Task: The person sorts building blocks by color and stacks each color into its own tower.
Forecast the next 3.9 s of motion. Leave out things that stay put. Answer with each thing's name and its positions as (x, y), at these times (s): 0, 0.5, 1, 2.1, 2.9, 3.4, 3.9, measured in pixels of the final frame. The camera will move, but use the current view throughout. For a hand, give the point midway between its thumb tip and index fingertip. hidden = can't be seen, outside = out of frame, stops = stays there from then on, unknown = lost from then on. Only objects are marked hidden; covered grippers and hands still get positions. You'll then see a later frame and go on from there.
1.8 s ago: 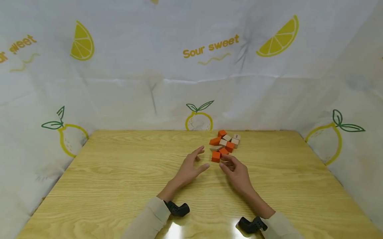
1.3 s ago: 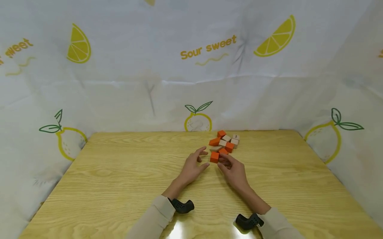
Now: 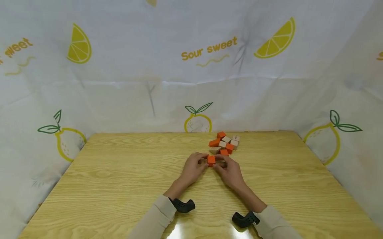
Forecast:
orange cube block: (211, 161) (200, 160) (184, 159) (176, 161) stops
left hand: (213, 160) (202, 159) (186, 159) (177, 161) stops
right hand: (219, 162) (207, 161) (191, 160) (182, 161) (183, 161) (183, 161) (189, 159)

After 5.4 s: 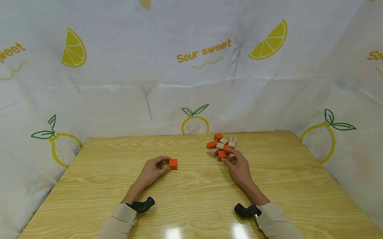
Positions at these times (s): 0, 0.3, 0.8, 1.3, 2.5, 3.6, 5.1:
orange cube block: (221, 155) (222, 155) (220, 157) (219, 157) (215, 158) (197, 159) (182, 162)
right hand: (228, 156) (227, 156) (226, 158) (227, 159) (223, 158) (204, 160) (188, 163)

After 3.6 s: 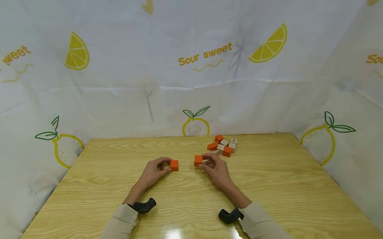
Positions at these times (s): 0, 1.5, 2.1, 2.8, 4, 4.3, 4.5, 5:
orange cube block: (198, 160) (183, 164) stops
right hand: (205, 161) (189, 164) (188, 165) (188, 165) (211, 152) (226, 150) (232, 150) (234, 152)

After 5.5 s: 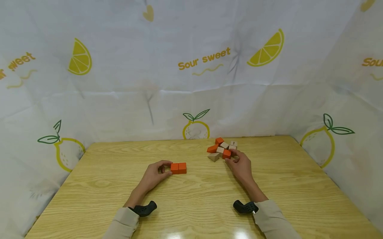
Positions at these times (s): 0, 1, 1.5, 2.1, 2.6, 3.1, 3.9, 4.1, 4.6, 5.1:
orange cube block: (226, 154) (226, 152) (217, 149) (196, 154) (182, 159) (174, 163) stops
right hand: (232, 155) (233, 152) (224, 150) (202, 154) (187, 160) (180, 163) (180, 163) (180, 163) (206, 147) (224, 140)

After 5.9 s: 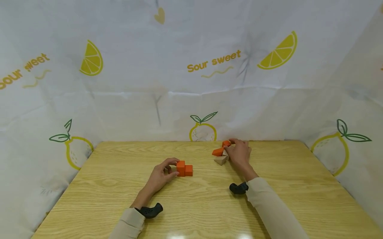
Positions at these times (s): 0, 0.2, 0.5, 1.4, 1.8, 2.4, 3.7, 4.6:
orange cube block: (226, 144) (226, 143) (226, 144) (226, 142) (225, 141) (215, 146) (190, 164) (188, 166)
right hand: (232, 143) (232, 143) (232, 144) (232, 141) (231, 140) (220, 145) (195, 163) (194, 163)

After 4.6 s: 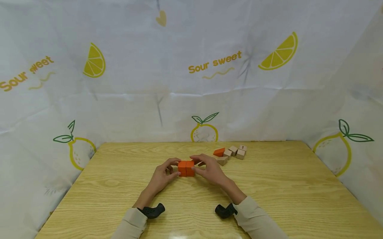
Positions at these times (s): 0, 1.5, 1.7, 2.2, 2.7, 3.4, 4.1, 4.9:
orange triangular block: (219, 152) (219, 152) (219, 152) (219, 152) (219, 152) (218, 147) (213, 148) (203, 150)
right hand: (195, 164) (219, 150) (224, 149) (229, 149) (227, 150) (226, 146) (218, 144) (205, 149)

